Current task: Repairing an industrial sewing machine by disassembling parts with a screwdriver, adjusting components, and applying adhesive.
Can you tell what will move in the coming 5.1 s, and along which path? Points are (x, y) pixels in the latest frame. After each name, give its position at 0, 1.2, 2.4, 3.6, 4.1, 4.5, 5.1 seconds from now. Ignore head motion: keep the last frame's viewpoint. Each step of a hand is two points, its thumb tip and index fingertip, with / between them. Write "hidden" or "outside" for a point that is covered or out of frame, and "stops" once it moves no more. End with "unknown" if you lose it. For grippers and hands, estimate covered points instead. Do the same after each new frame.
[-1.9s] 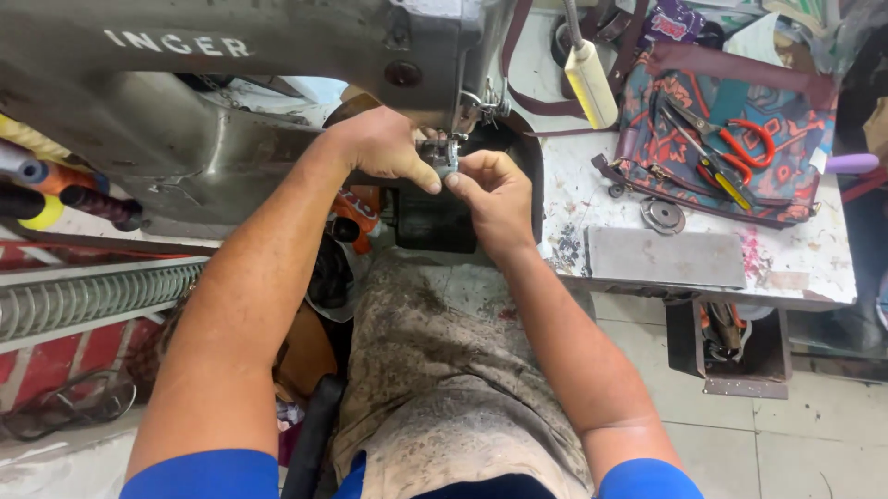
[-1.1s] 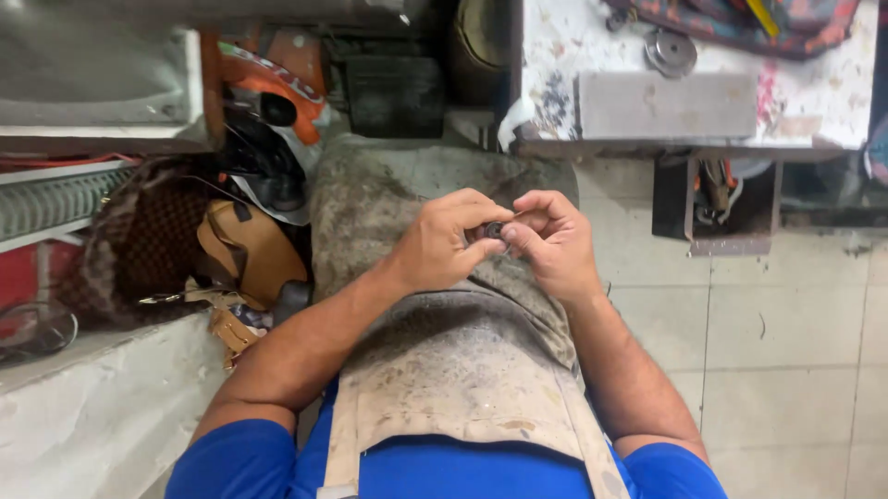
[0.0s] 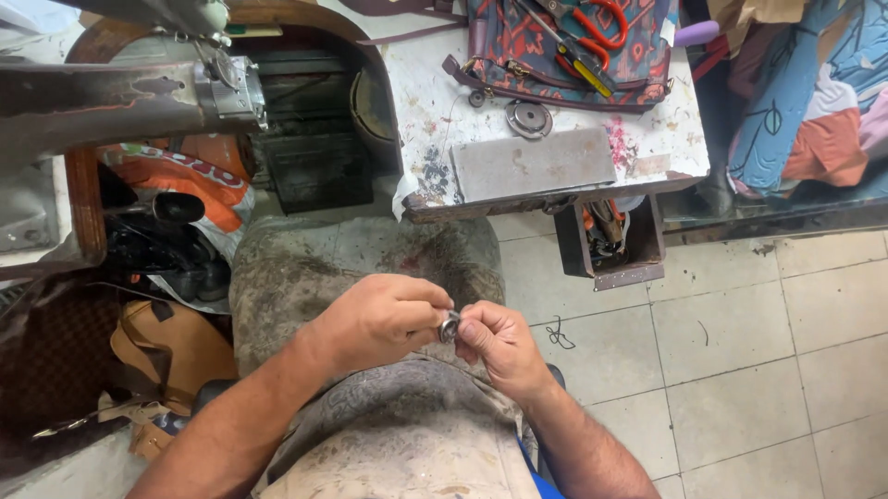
silver metal shuttle hook (bobbin case): (450, 327) (567, 116) hidden hidden hidden (572, 127) (572, 127)
small metal bobbin: (448, 328) (427, 176) outside hidden hidden hidden hidden
small bobbin with dark thread: (476, 98) (476, 98) (476, 98) (476, 98) (470, 105) (454, 295) (424, 322)
left hand: (450, 328)/(432, 320) (428, 183)/(425, 160) (304, 313)/(276, 283) (312, 325)/(286, 299) (305, 328)/(273, 297) (443, 319)/(437, 291) (421, 333)/(421, 312)
right hand: (462, 321)/(463, 338) (572, 115)/(589, 109) outside (508, 109)/(488, 95) (482, 101)/(465, 100) (451, 304)/(456, 278) (443, 336)/(438, 334)

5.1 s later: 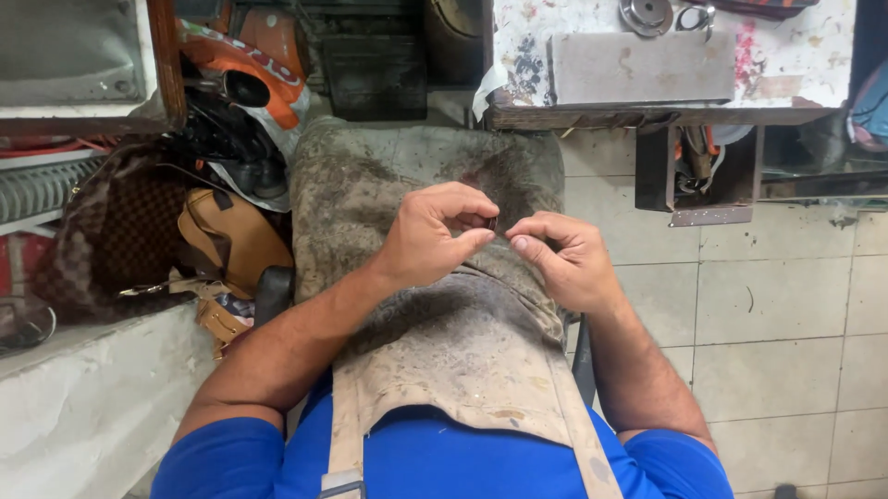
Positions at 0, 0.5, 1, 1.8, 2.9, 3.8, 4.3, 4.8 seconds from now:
small bobbin with dark thread: (493, 223) (487, 226) (491, 225) (484, 247) (490, 222) (488, 254) (509, 262) (596, 246)
left hand: (491, 231)/(494, 209) (492, 233)/(491, 210) (487, 234)/(484, 226) (474, 251)/(487, 244) (487, 230)/(492, 216) (484, 262)/(491, 249) (506, 275)/(518, 237) (675, 25)/(725, 5)
right hand: (512, 238)/(507, 235) (499, 249)/(500, 250) (497, 233)/(495, 230) (495, 251)/(495, 256) (493, 250)/(490, 256) (529, 227)/(522, 230) (518, 264)/(509, 248) (590, 246)/(591, 241)

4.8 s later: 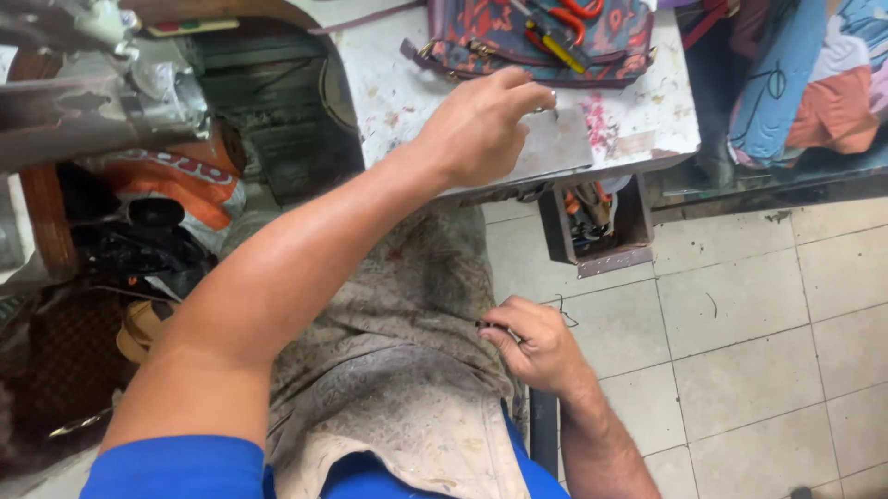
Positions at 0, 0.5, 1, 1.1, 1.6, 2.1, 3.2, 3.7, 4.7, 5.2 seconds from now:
silver metal shuttle hook (bobbin case): (545, 103) (560, 90) (497, 211) (476, 228) (432, 268) (399, 273) (396, 289) (395, 305) (326, 313) (282, 353)
small bobbin with dark thread: (490, 326) (524, 307) (507, 208) (487, 222) hidden hidden hidden hidden hidden hidden
left hand: (511, 124)/(548, 103) (551, 69)/(553, 94) (488, 201)/(491, 192) (474, 218)/(478, 211) (438, 277)/(457, 242) (419, 266)/(425, 242) (417, 279)/(426, 264) (418, 306)/(430, 275) (361, 309)/(365, 275) (331, 337)/(327, 304)
right hand: (481, 330)/(485, 322) (519, 311)/(520, 304) (517, 218)/(514, 205) (494, 227)/(492, 216) (443, 263)/(449, 268) (441, 294)/(434, 298) (429, 298)/(416, 303) (419, 303)/(421, 309) (383, 314)/(385, 324) (362, 400)/(361, 404)

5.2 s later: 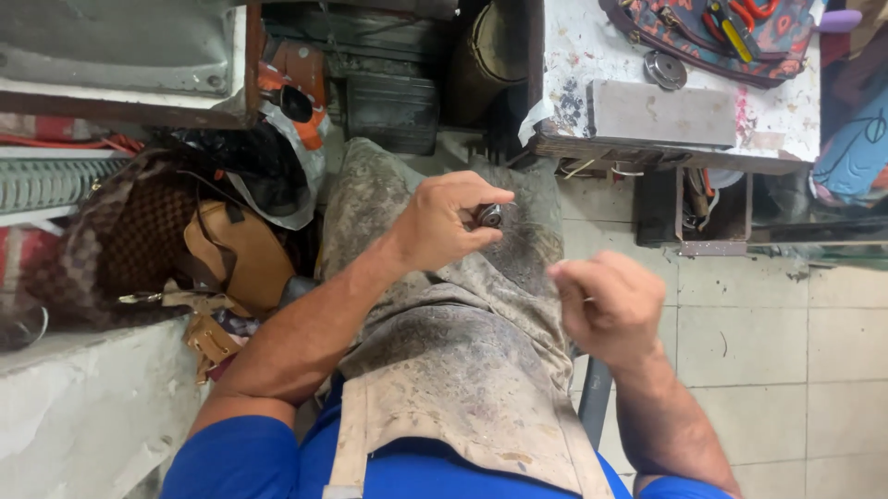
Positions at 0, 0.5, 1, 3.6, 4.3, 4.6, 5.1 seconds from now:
silver metal shuttle hook (bobbin case): (490, 215) (472, 165) (479, 115) (422, 203) (415, 215) (423, 221) (453, 224)
small white squeeze bottle with red nozzle: hidden hidden hidden hidden (333, 264) (360, 263) (395, 250)
left hand: (498, 228)/(511, 193) (489, 192)/(492, 135) (415, 186)/(384, 99) unknown
right hand: (548, 275)/(544, 280) (485, 179)/(474, 157) (478, 127)/(485, 104) (421, 216)/(421, 185) (424, 223)/(417, 201) (434, 222)/(427, 207) (460, 232)/(454, 211)

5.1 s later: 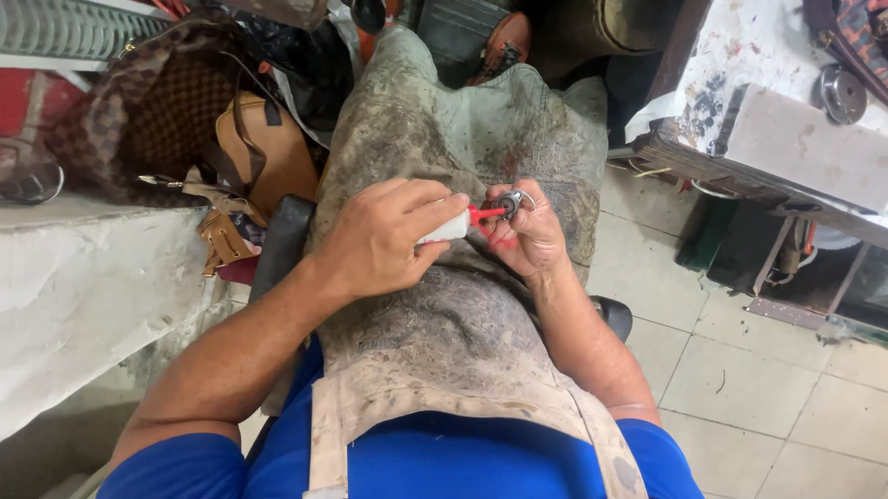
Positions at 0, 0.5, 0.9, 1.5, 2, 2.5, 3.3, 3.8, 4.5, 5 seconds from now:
silver metal shuttle hook (bobbin case): (512, 204) (518, 208) (518, 213) (533, 206) (537, 207) (535, 203) (526, 187) (517, 183) stops
small white squeeze bottle with red nozzle: (447, 225) (472, 221) (481, 224) (500, 215) (503, 221) (494, 213) (487, 178) (468, 168) (467, 181) (465, 184)
left hand: (450, 242)/(470, 199) (465, 241)/(494, 211) (471, 243)/(505, 212) (481, 231)/(525, 197) (484, 240)/(532, 206) (479, 229)/(523, 193) (477, 198)/(520, 155) (465, 188)/(500, 136) (459, 203)/(498, 156) (459, 204)/(496, 164)
right hand: (517, 215)/(517, 189) (521, 223)/(525, 202) (519, 230)/(526, 209) (535, 221)/(537, 200) (542, 222)/(542, 202) (539, 218)/(539, 200) (535, 196)/(528, 170) (530, 190)/(530, 152) (526, 187)/(530, 154) (519, 190)/(528, 158)

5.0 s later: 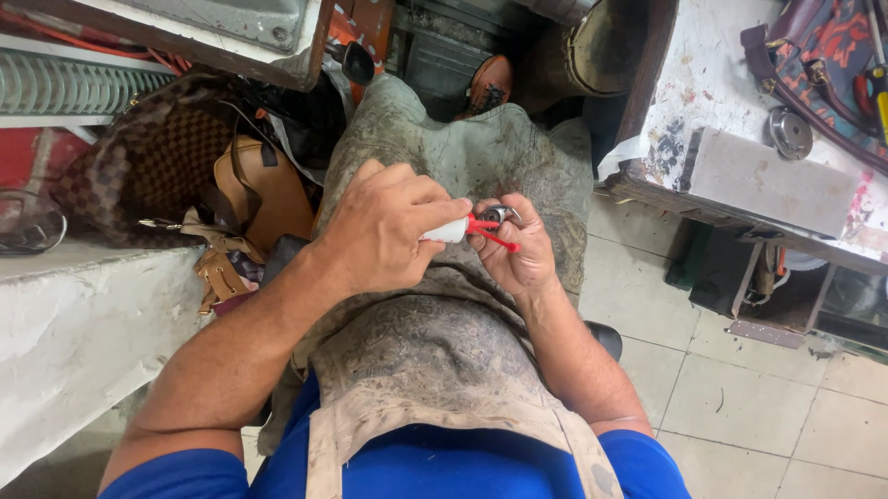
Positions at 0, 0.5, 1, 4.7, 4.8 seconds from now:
silver metal shuttle hook (bobbin case): (497, 215) (494, 222) (497, 222) (484, 138) (485, 130)
right hand: (501, 227)/(508, 197) (495, 231)/(502, 209) (488, 234)/(502, 214) (480, 157)/(485, 148) (485, 152)/(492, 129)

